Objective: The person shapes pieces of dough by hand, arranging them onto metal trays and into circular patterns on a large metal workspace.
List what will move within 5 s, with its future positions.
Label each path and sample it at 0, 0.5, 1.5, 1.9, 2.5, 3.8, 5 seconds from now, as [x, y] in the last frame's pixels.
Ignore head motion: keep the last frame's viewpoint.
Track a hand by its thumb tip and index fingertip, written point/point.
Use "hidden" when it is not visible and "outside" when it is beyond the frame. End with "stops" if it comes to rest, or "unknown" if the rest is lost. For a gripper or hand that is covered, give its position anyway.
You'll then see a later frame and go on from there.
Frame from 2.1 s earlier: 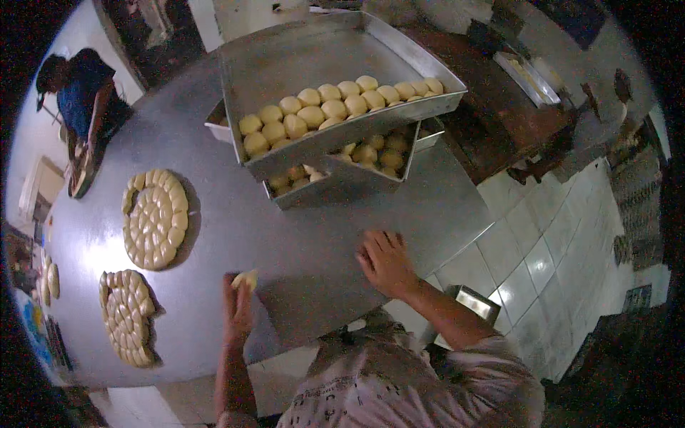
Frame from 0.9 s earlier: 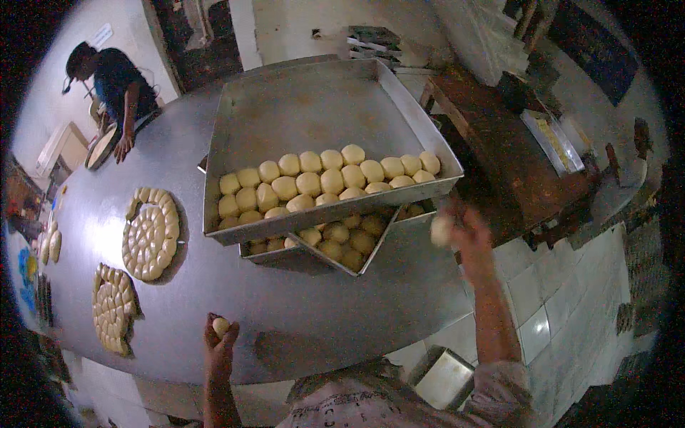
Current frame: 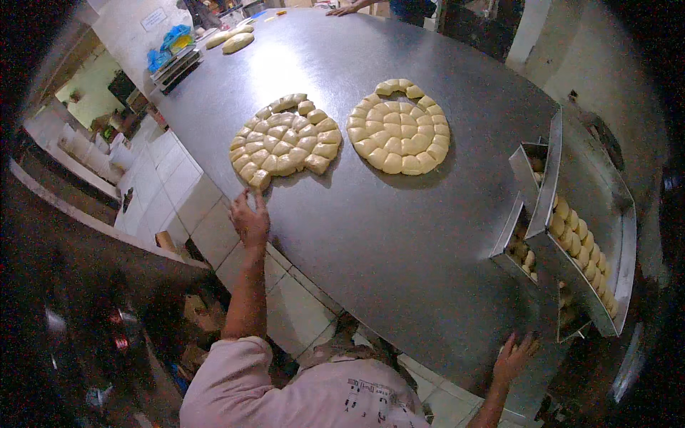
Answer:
dough piece: [477, 312] [508, 335] [651, 303] [615, 270] stops
dough piece: hidden hidden [457, 287] [468, 318] [485, 352] [647, 313] hidden
dough piece: hidden hidden [444, 273] [454, 301] [372, 252] [429, 283] hidden
left hand: [260, 195]/[248, 192] [263, 156]/[256, 148] [472, 293]/[473, 276] [478, 321]/[485, 302] [403, 269]/[395, 254] [463, 299]/[456, 290] [281, 148]/[270, 139]
right hand: [512, 338]/[528, 327] [507, 328]/[518, 327] [648, 304]/[652, 298] [550, 336]/[559, 316] [505, 343]/[516, 341] unknown

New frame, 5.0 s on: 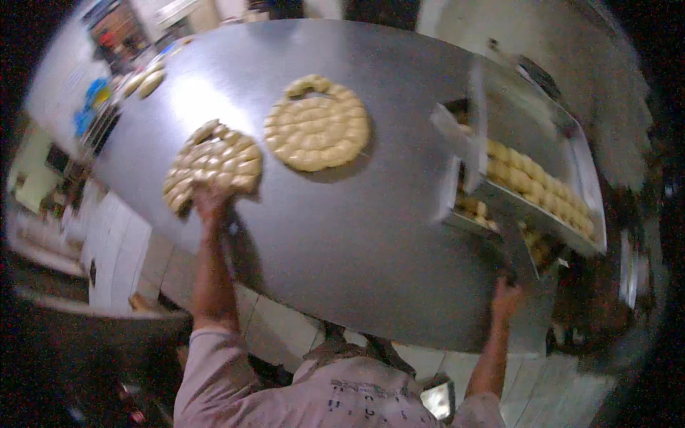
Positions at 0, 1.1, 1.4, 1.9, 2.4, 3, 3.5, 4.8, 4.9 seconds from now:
dough piece: hidden [614, 185] [483, 132] stops
dough piece: hidden [356, 265] [343, 262] [491, 329] [513, 323] [535, 315] [498, 139] stops
dough piece: hidden [324, 264] [308, 261] [315, 258] [369, 264] [343, 271] [368, 272] hidden hidden
left hand: [214, 187]/[201, 182] [363, 276]/[350, 251] [346, 277]/[328, 250] [343, 262]/[341, 261] [405, 285]/[400, 263] [392, 275]/[380, 272] [388, 276]/[385, 265] [342, 239]/[338, 238] [365, 244]/[356, 244]
right hand: [499, 286]/[508, 288] [607, 193]/[620, 183] [507, 128]/[504, 122] [496, 323]/[505, 312] [524, 291]/[533, 288] [545, 313]/[547, 304] [523, 139]/[517, 134] [527, 296]/[536, 293] [516, 295]/[524, 288]

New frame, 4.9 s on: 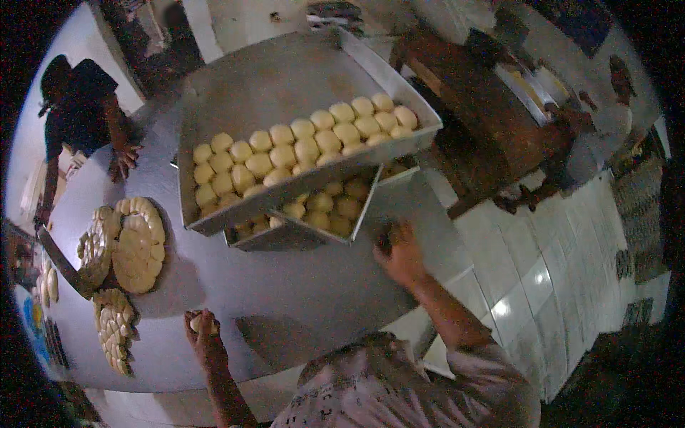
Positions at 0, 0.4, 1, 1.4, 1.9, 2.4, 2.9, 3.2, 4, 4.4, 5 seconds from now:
dough piece: hidden [434, 238] [240, 132] stops
dough piece: [201, 323] [215, 317] [213, 338] [384, 282] [395, 269] [403, 258] [433, 145] [260, 121] stops
dough piece: hidden hidden hidden hidden [169, 328] [207, 322] [209, 339] [230, 317] [384, 271] [385, 266] [413, 254]
dough piece: hidden hidden hidden hidden hidden hidden hidden hidden hidden [154, 324] [207, 307]
left hand: [203, 314]/[200, 318] [224, 320]/[211, 313] [203, 335]/[208, 329] [156, 336]/[151, 332] [160, 330]/[158, 325] [221, 312]/[213, 312] [214, 326]/[207, 332] [221, 316]/[216, 314] [134, 301]/[121, 308] [149, 323]/[147, 318] [220, 304]/[208, 300]
right hand: [392, 236]/[398, 220] [425, 239]/[424, 224] [206, 175]/[206, 155] [371, 288]/[368, 273] [390, 231]/[401, 216] [396, 243]/[400, 227] [438, 150]/[439, 132] [277, 90]/[278, 86] [368, 263]/[377, 245] [373, 255]/[379, 237] [410, 246]/[412, 230]

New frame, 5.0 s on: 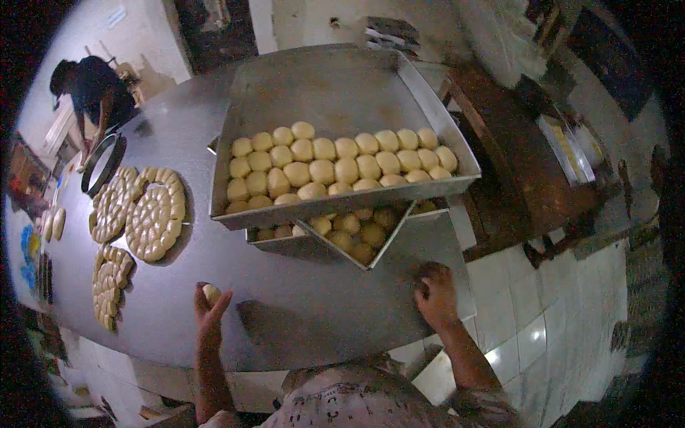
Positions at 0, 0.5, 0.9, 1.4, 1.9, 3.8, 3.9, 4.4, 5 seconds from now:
dough piece: [423, 289] [330, 128] stops
dough piece: [211, 293] [220, 302] [334, 320] [413, 282] hidden hidden hidden [348, 127] [348, 127]
dough piece: hidden hidden hidden hidden [195, 299] hidden [305, 272] [351, 271] [462, 63]
dough piece: hidden hidden hidden hidden hidden hidden hidden [161, 316] [225, 303]
dough piece: hidden hidden hidden hidden hidden hidden hidden [148, 304] [201, 304]
left hand: [225, 294]/[213, 287] [220, 302]/[215, 300] [211, 311]/[218, 304] [132, 272]/[123, 267] [194, 296]/[188, 295] [115, 305]/[110, 307] [113, 310]/[110, 307] [147, 311]/[148, 297] [208, 309]/[202, 295]
right hand: [422, 282]/[428, 267] [365, 97]/[369, 91] [317, 324]/[316, 310] [397, 284]/[406, 272] [392, 270]/[401, 256] [314, 267]/[331, 253] [290, 271]/[303, 260] [328, 283]/[334, 272] [441, 71]/[440, 67]

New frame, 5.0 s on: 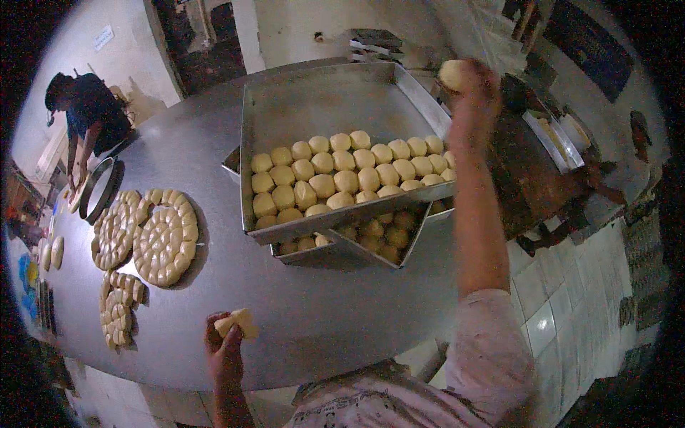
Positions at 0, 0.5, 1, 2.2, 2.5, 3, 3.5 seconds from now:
dough piece: [454, 75] [373, 135] stops
dough piece: [245, 322] [311, 332] [384, 303] [390, 131] stops
dough piece: [225, 325] [286, 332] [199, 339] [249, 331] [317, 324] [345, 319] [368, 273]
left hand: [233, 329]/[224, 316] [277, 339]/[273, 327] [220, 335]/[208, 335] [252, 330]/[246, 319] [260, 337]/[271, 326] [125, 330]/[122, 337] [161, 359]/[154, 349]
right hand: [439, 84]/[436, 80] [316, 344]/[305, 318] [380, 292]/[391, 279] [390, 104]/[389, 100] [307, 328]/[297, 316] [332, 317]/[336, 305] [348, 276]/[355, 270]

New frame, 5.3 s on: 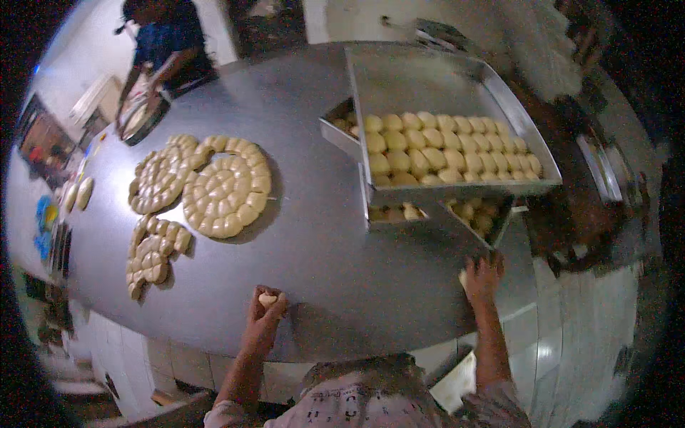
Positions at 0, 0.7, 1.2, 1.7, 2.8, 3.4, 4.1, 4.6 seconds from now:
dough piece: [464, 278] [487, 258] [488, 274] [505, 127] stops
dough piece: [269, 300] [291, 284] [340, 279] [333, 290] [419, 252] [462, 264] [386, 71] [358, 110]
dough piece: hidden hidden hidden hidden [162, 261] [265, 296] [325, 283] [389, 301]
dough piece: hidden hidden hidden hidden [150, 265] [248, 282] [296, 285] [304, 297]
left hand: [281, 296]/[275, 300] [310, 286]/[302, 285] [354, 287]/[346, 274] [342, 291]/[333, 281] [157, 260]/[147, 261] [255, 292]/[249, 271] [310, 291]/[292, 273] [303, 301]/[299, 287]
right hand: [461, 269]/[468, 257] [485, 258]/[494, 252] [494, 272]/[498, 259] [539, 109]/[537, 105] [405, 247]/[415, 237] [453, 267]/[461, 260] [393, 63]/[396, 59] [392, 301]/[386, 285]

